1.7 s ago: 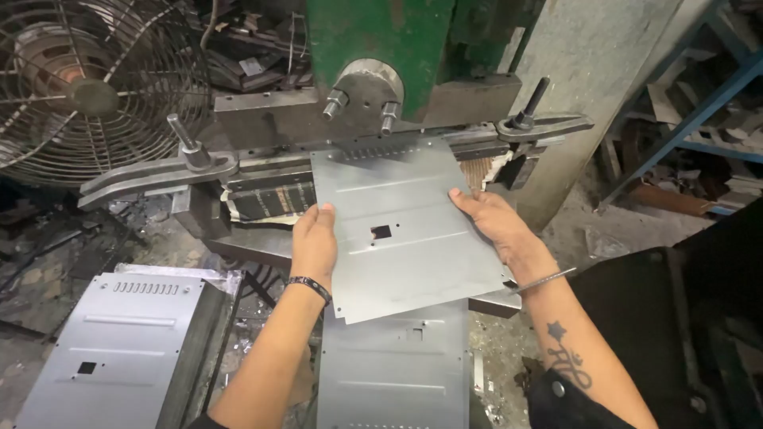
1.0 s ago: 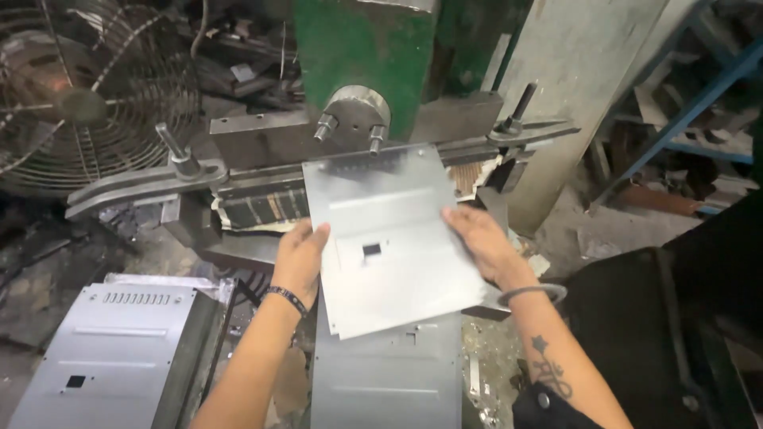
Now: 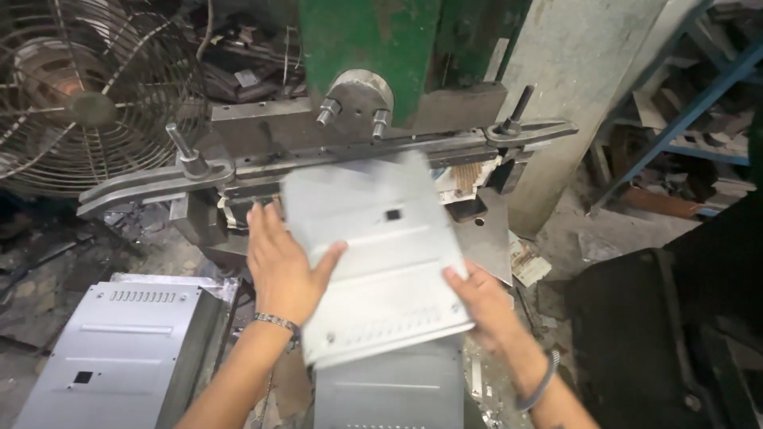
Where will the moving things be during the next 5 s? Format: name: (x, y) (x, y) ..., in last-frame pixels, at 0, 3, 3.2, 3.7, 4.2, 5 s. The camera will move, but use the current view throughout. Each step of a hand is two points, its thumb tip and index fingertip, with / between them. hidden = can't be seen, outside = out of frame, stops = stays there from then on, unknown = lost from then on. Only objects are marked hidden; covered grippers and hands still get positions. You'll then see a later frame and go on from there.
grey vented metal panel: (376, 256) (379, 361) stops
left hand: (347, 254)/(291, 213) outside/(436, 425) (379, 349)/(380, 343) (161, 395)/(118, 404) (166, 386)/(101, 375) (184, 384)/(97, 369)
right hand: (444, 275)/(431, 265) (400, 401)/(400, 376) (404, 395)/(403, 377) stops

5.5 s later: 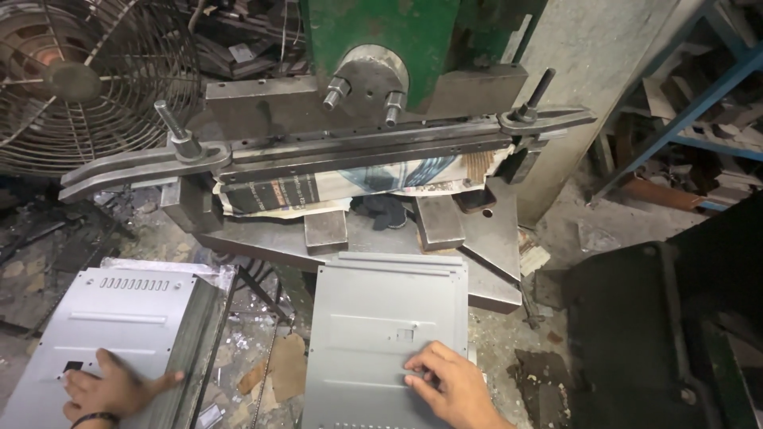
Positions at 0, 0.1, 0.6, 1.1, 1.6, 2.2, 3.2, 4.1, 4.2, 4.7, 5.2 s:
grey vented metal panel: (101, 353) (101, 353) (101, 353) (101, 353) (102, 347) (116, 330) (397, 246) (407, 219) (407, 218) (403, 212) (352, 324)
left hand: (175, 375)/(93, 357) (173, 376)/(93, 354) (179, 372)/(99, 351) (173, 375)/(99, 346) (165, 350)/(94, 329) (139, 371)/(121, 331) (333, 217)/(338, 211) (342, 181)/(350, 186) (342, 179)/(351, 186) (337, 199)/(340, 203) (384, 232)/(340, 238)
right hand: (409, 381)/(409, 368) (409, 381)/(409, 367) (412, 379)/(410, 363) (411, 380)/(409, 364) (412, 380)/(410, 365) (398, 370)/(397, 361) (457, 199)/(433, 214) (452, 170)/(452, 185) (453, 170)/(451, 184) (461, 187)/(451, 190) (509, 245)/(453, 256)

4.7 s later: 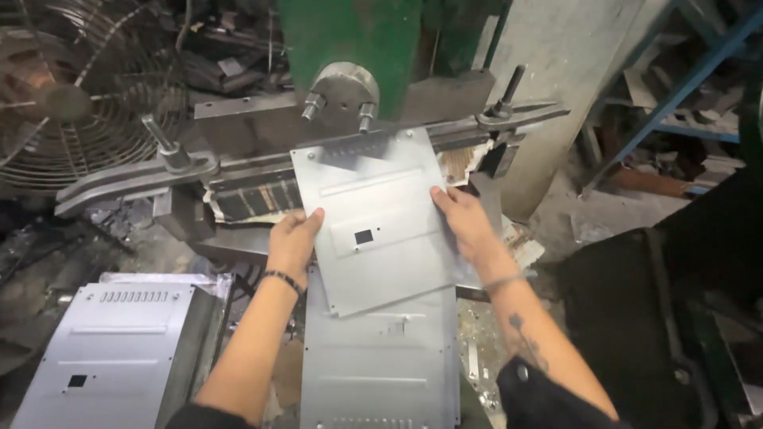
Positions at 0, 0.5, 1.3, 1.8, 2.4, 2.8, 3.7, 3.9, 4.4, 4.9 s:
grey vented metal panel: (379, 222) (330, 331) (379, 232) (379, 228) (383, 233) (373, 242) (390, 343) stops
left hand: (316, 214)/(320, 217) (359, 242)/(318, 250) (316, 203)/(322, 212) (313, 201)/(327, 210) (316, 203)/(328, 209) (316, 226)/(313, 216) (334, 309)/(325, 319) (331, 306)/(328, 316) (339, 300)/(334, 321) (331, 301)/(335, 320)
right hand: (435, 194)/(427, 197) (480, 246)/(429, 260) (442, 229)/(430, 235) (442, 226)/(431, 233) (443, 226)/(430, 227) (439, 251)/(429, 243) (432, 318)/(441, 318) (429, 314)/(441, 317) (435, 316)/(439, 318) (436, 320)/(433, 325)

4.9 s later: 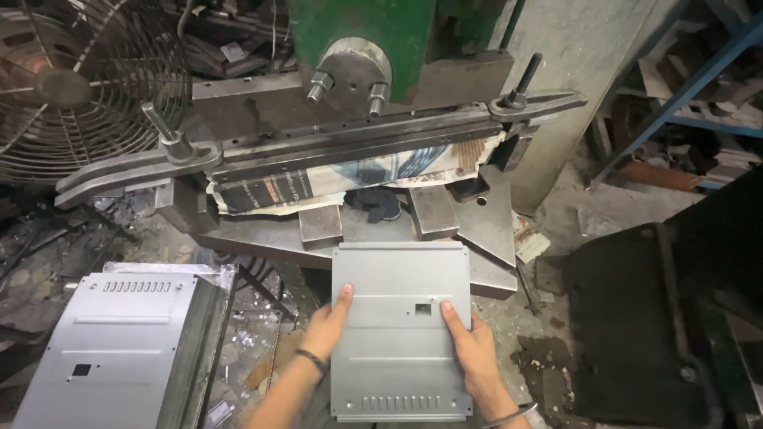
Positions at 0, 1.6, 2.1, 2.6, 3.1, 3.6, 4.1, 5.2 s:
grey vented metal panel: (401, 329) (398, 328) (399, 330) (400, 348) stops
grey vented metal panel: (110, 355) hidden (99, 398) (165, 317) (382, 224) (391, 216) (394, 217) (313, 353)
right hand: (447, 306)/(444, 310) (448, 310)/(447, 314) (452, 310)/(448, 316) (427, 298)/(417, 292) (454, 205)/(447, 211) (460, 197)/(455, 204) (458, 199)/(451, 207) (377, 361)/(367, 338)

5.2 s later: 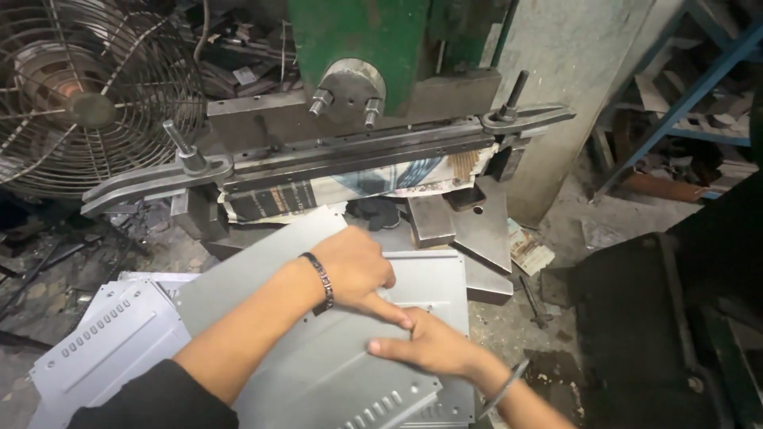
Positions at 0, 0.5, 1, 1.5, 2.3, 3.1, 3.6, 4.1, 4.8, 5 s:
grey vented metal panel: (310, 340) (389, 226) (385, 221) (383, 222) (394, 353) stops
grey vented metal panel: (113, 357) (113, 357) (113, 357) (113, 357) (113, 357) (247, 294) (360, 240) (387, 220) stops
left hand: (403, 324)/(360, 286) (332, 219)/(335, 226) (328, 210)/(340, 215) (326, 211)/(338, 215) (287, 302)/(247, 282) unknown
right hand: (373, 363)/(364, 342) (445, 213)/(432, 224) (440, 200)/(434, 212) (439, 201)/(432, 212) (459, 327)/(492, 291) (458, 318)/(453, 310) (441, 231)/(431, 238) (453, 209)/(448, 217) (454, 212)/(449, 217) (451, 221)/(444, 223)

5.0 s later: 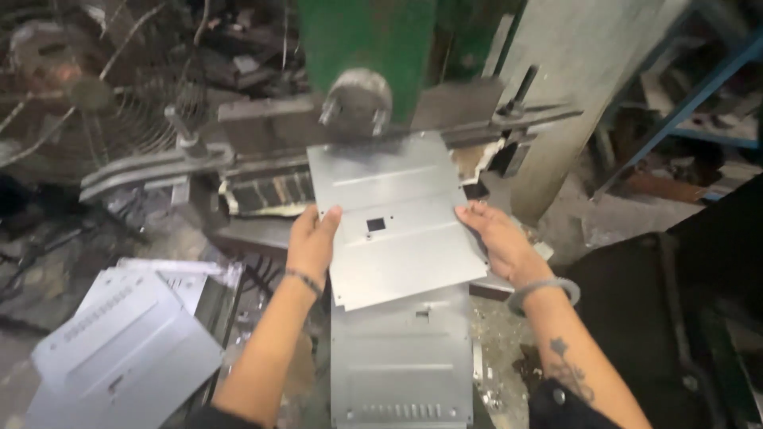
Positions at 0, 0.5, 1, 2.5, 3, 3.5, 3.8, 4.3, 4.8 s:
grey vented metal panel: (393, 219) (335, 326) (379, 248) (395, 347) stops
grey vented metal panel: (129, 360) (129, 360) (129, 360) (129, 360) (161, 330) (179, 314) (360, 246) (395, 224) (404, 217)
left hand: (336, 220)/(340, 219) (392, 270)/(352, 260) (348, 230)/(306, 199) (307, 288)/(278, 269) unknown
right hand: (455, 219)/(448, 221) (465, 251)/(425, 262) (429, 253)/(419, 250) (480, 296)/(487, 286) (496, 304)/(490, 306) (412, 273)/(388, 283) (426, 212)/(414, 221) (454, 187)/(447, 198) (455, 184)/(450, 193)

